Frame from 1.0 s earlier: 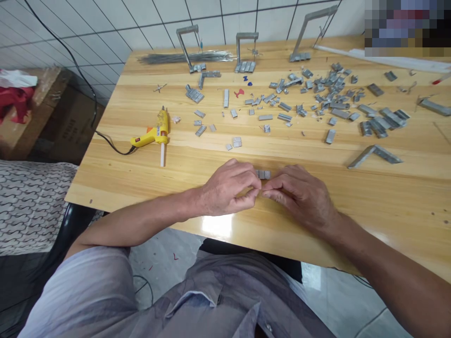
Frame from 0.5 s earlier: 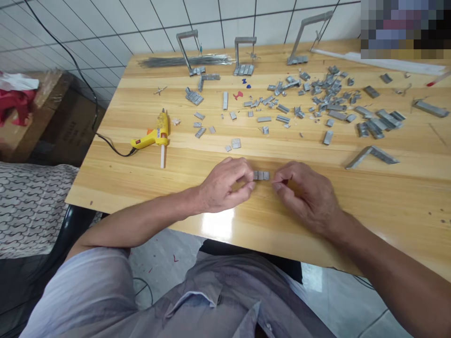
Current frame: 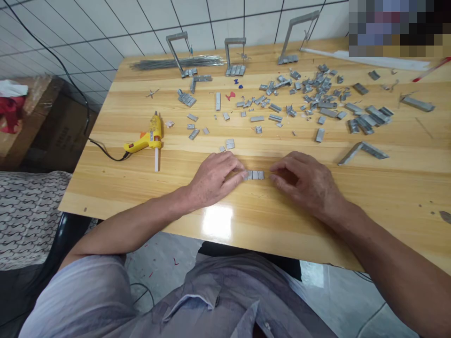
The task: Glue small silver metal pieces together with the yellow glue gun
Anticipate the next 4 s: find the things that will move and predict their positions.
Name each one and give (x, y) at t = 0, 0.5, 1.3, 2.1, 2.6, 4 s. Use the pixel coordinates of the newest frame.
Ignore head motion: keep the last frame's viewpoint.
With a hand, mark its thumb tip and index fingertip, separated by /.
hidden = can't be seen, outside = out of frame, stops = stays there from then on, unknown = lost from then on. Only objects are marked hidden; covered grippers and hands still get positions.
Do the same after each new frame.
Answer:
left hand: (246, 173)/(242, 173) (246, 179)/(246, 172) (245, 180)/(249, 169) (249, 179)/(254, 172) stops
right hand: (274, 173)/(272, 174) (267, 175)/(263, 173) (267, 177)/(261, 170) (264, 175)/(254, 172) stops

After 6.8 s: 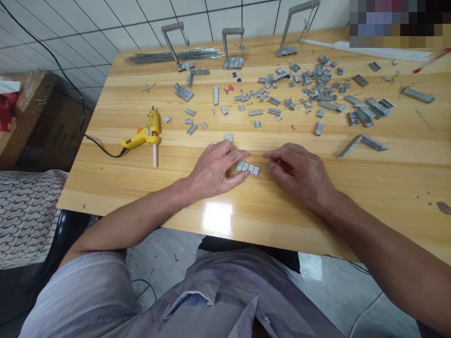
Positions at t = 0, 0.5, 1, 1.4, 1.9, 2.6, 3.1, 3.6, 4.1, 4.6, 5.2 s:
short strip of joined silver metal squares: (248, 168) (250, 166) (249, 168) (240, 156) (242, 162) (239, 169) (240, 165) (240, 165) (240, 165) (243, 164) (245, 165)
left hand: (247, 170)/(250, 156) (252, 166)/(250, 164) (250, 169)/(251, 166) (245, 158)/(243, 154) (247, 163)/(245, 161) (253, 169)/(248, 173) (157, 112)/(160, 116) (164, 116)/(167, 124) (150, 103)/(156, 109) (244, 167)/(241, 159) (238, 168)/(236, 159)
right hand: (272, 161)/(261, 159) (269, 164)/(259, 162) (270, 164)/(261, 162) (267, 169)/(256, 168) (269, 168)/(260, 167) (263, 178)/(253, 170) (265, 181)/(255, 174) (264, 182)/(254, 175) (267, 181)/(257, 175) (277, 160)/(276, 161) (267, 167)/(257, 158)

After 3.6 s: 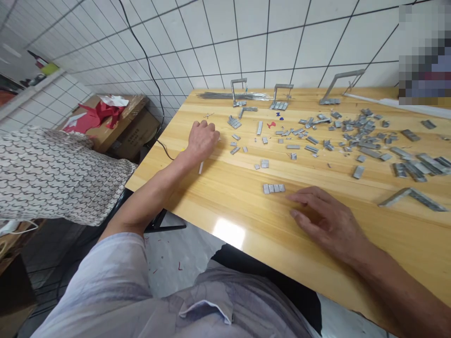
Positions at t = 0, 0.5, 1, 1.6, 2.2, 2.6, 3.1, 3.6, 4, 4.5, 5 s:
short strip of joined silver metal squares: (274, 189) (274, 189) (276, 189) (278, 189) (277, 189) (282, 182) (279, 183) (281, 183) (281, 183) (270, 175) (274, 184)
left hand: (216, 137)/(215, 142) (211, 127)/(213, 132) (275, 191)/(273, 184) (270, 191)/(269, 183) (267, 192)/(267, 187) (271, 187)/(271, 185) (271, 185)/(266, 190) (273, 189)/(275, 188) (269, 184)/(272, 179) (272, 184)/(267, 183) (268, 186)/(270, 180)
right hand: (295, 209)/(286, 201) (298, 209)/(289, 201) (311, 192)/(309, 193) (298, 196)/(289, 186) (290, 197)/(282, 187) (301, 194)/(294, 181) (287, 183)/(286, 178) (284, 184)/(288, 187) (285, 182)/(288, 186) (279, 187)/(282, 180) (283, 191)/(280, 189)

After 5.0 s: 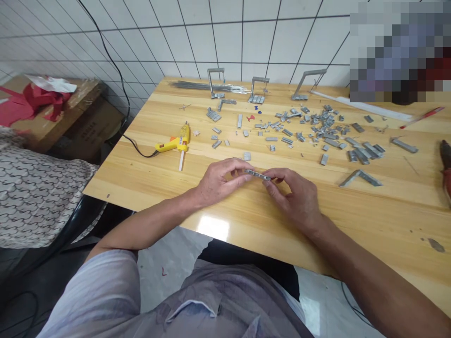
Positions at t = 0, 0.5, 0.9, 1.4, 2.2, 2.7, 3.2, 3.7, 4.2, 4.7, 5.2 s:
left hand: (252, 177)/(254, 171) (249, 178)/(256, 175) (247, 179)/(252, 173) (249, 177)/(251, 176) (249, 178)/(251, 177) (248, 178)/(251, 175) (249, 186)/(254, 171) (236, 164)/(243, 160) (255, 176)/(249, 170) (250, 178)/(254, 172) (251, 175)/(254, 167)
right hand: (266, 180)/(264, 179) (265, 182)/(265, 180) (266, 181)/(260, 172) (267, 178)/(262, 175) (263, 178)/(260, 175) (264, 181)/(262, 171) (274, 178)/(271, 167) (268, 180)/(267, 174) (277, 172)/(268, 166) (272, 176)/(265, 168) (263, 177)/(259, 167)

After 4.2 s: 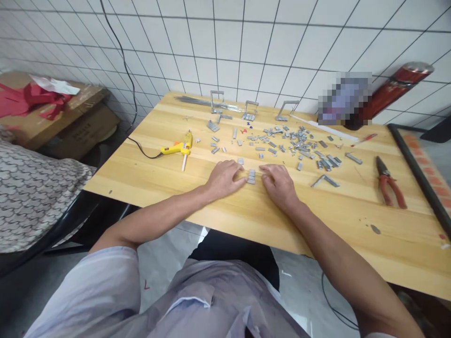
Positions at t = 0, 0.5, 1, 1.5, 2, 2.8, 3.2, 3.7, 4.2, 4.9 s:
L-shaped silver metal piece: (324, 177) (324, 177) (324, 177) (324, 177) (323, 179) (326, 181) (318, 168) (259, 160) (244, 159) (247, 163)
left hand: (246, 178)/(242, 173) (243, 180)/(246, 175) (243, 177)/(246, 171) (247, 178)/(246, 169) (242, 180)/(246, 174) (243, 182)/(243, 176) (243, 178)/(244, 173) (248, 174)/(249, 171) (243, 164)/(242, 169) (249, 167)/(250, 171)
right hand: (264, 175)/(257, 170) (260, 178)/(255, 172) (253, 179)/(249, 171) (260, 176)/(257, 175) (324, 174)/(326, 188) (315, 182)/(317, 190) (313, 180)/(314, 184) (254, 173)/(256, 177) (252, 171)/(252, 172) (242, 175)/(250, 174)

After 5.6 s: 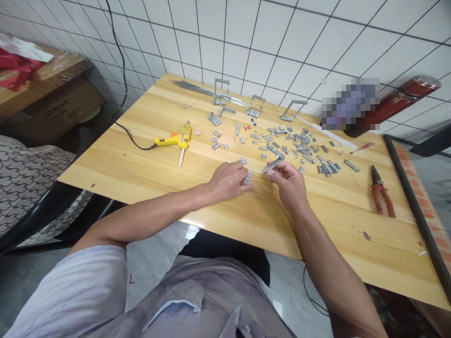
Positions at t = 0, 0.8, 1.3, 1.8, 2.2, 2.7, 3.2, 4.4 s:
L-shaped silver metal piece: (276, 161) (269, 164) (265, 164) (276, 161) (269, 162) (276, 158) (274, 159) (266, 162)
yellow hot glue gun: (179, 139) (179, 139) (179, 139) (179, 139) (179, 139) (206, 160) (223, 163) (219, 160)
left hand: (251, 186)/(242, 181) (244, 181)/(244, 175) (244, 178)/(243, 175) (233, 169)/(234, 164) (166, 146)/(175, 135) (208, 164)/(207, 162) (223, 167)/(218, 167) (218, 165)/(214, 165)
right hand: (266, 171)/(269, 167) (257, 175)/(260, 171) (254, 174)/(255, 170) (262, 169)/(264, 167) (260, 173)/(262, 173) (265, 168)/(266, 169) (264, 172)/(267, 173) (256, 176)/(260, 176)

